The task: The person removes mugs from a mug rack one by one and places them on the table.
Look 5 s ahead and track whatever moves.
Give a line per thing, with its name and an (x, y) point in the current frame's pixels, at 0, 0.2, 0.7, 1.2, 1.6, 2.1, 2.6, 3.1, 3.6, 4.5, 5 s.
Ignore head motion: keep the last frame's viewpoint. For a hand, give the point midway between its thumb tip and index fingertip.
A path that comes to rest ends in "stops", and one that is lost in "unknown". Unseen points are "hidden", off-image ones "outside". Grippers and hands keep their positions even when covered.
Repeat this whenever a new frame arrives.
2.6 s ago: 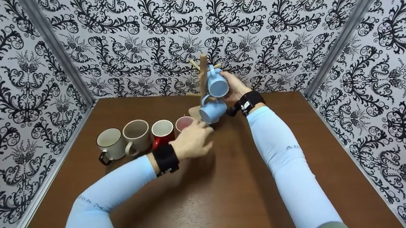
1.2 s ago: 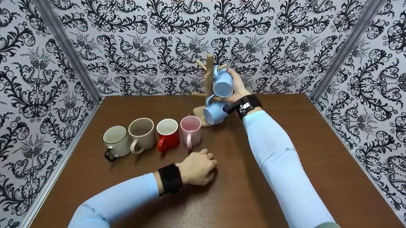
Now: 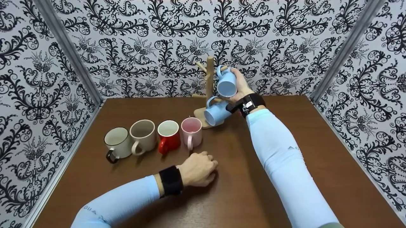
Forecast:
light blue mug: (226, 84) (228, 83) (230, 82) (233, 82) (235, 82) (236, 81) (236, 82) (235, 86) (235, 90) (234, 99) (234, 103)
left hand: (213, 173) (213, 173) (214, 174) (213, 174) (213, 175) (213, 175) (218, 174) (219, 173) (219, 171) (218, 167) (218, 164)
right hand: (228, 76) (228, 75) (231, 75) (235, 74) (238, 72) (239, 72) (239, 73) (238, 77) (237, 80) (235, 91) (235, 97)

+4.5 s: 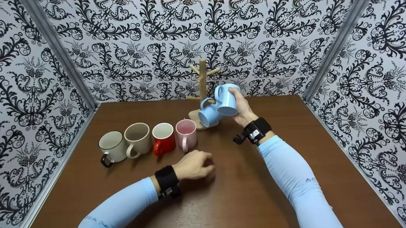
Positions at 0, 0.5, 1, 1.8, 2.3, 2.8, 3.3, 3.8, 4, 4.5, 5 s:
light blue mug: (227, 100) (228, 104) (229, 109) (230, 115) (229, 123) (226, 130) (223, 134) (222, 137) stops
left hand: (213, 168) (213, 164) (218, 158) (219, 150) (218, 141) (217, 139) (219, 142) (216, 145) stops
right hand: (228, 92) (228, 98) (229, 102) (231, 109) (230, 117) (225, 123) (222, 129) (218, 133) (219, 134) (219, 135) (221, 131)

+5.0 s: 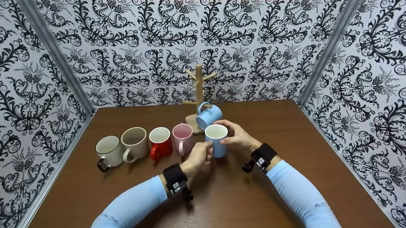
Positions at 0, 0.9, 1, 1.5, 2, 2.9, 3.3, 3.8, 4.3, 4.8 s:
light blue mug: (216, 139) (213, 137) (212, 137) (207, 135) (206, 134) stops
right hand: (217, 135) (226, 140) (226, 141) (229, 143) (229, 143) (233, 144) (233, 145) (232, 146) (230, 147) (228, 142)

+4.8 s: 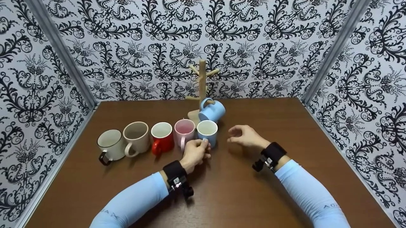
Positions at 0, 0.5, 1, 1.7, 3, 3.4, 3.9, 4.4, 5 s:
left hand: (210, 145) (208, 151) (206, 151) (203, 155) (202, 166) (204, 167) (207, 166) (211, 167) (207, 171)
right hand: (230, 139) (226, 133) (227, 127) (226, 119) (217, 112) (214, 111) (215, 108) (215, 106) (216, 105)

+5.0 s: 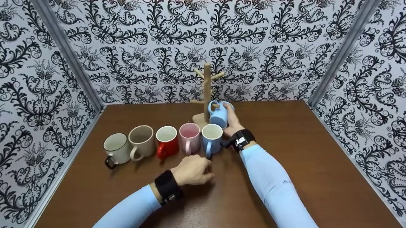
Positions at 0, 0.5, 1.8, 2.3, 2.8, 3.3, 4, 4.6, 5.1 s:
light blue mug: (220, 115) (220, 114) (225, 115) (227, 115) (230, 115) (233, 115) (236, 118) (237, 120) (238, 126)
left hand: (212, 176) (213, 177) (214, 177) (214, 177) (217, 174) (218, 169) (221, 162) (221, 147) (222, 139)
right hand: (221, 108) (221, 107) (227, 108) (229, 107) (233, 108) (235, 107) (235, 112) (235, 115) (236, 120)

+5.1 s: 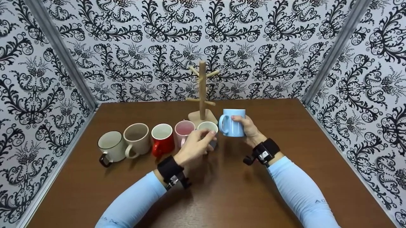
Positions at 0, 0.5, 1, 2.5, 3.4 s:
light blue mug: (233, 123) (233, 127) (232, 130) stops
left hand: (217, 136) (222, 132) (226, 136) (238, 145) (234, 148)
right hand: (231, 118) (231, 123) (229, 128) (233, 131) (231, 134)

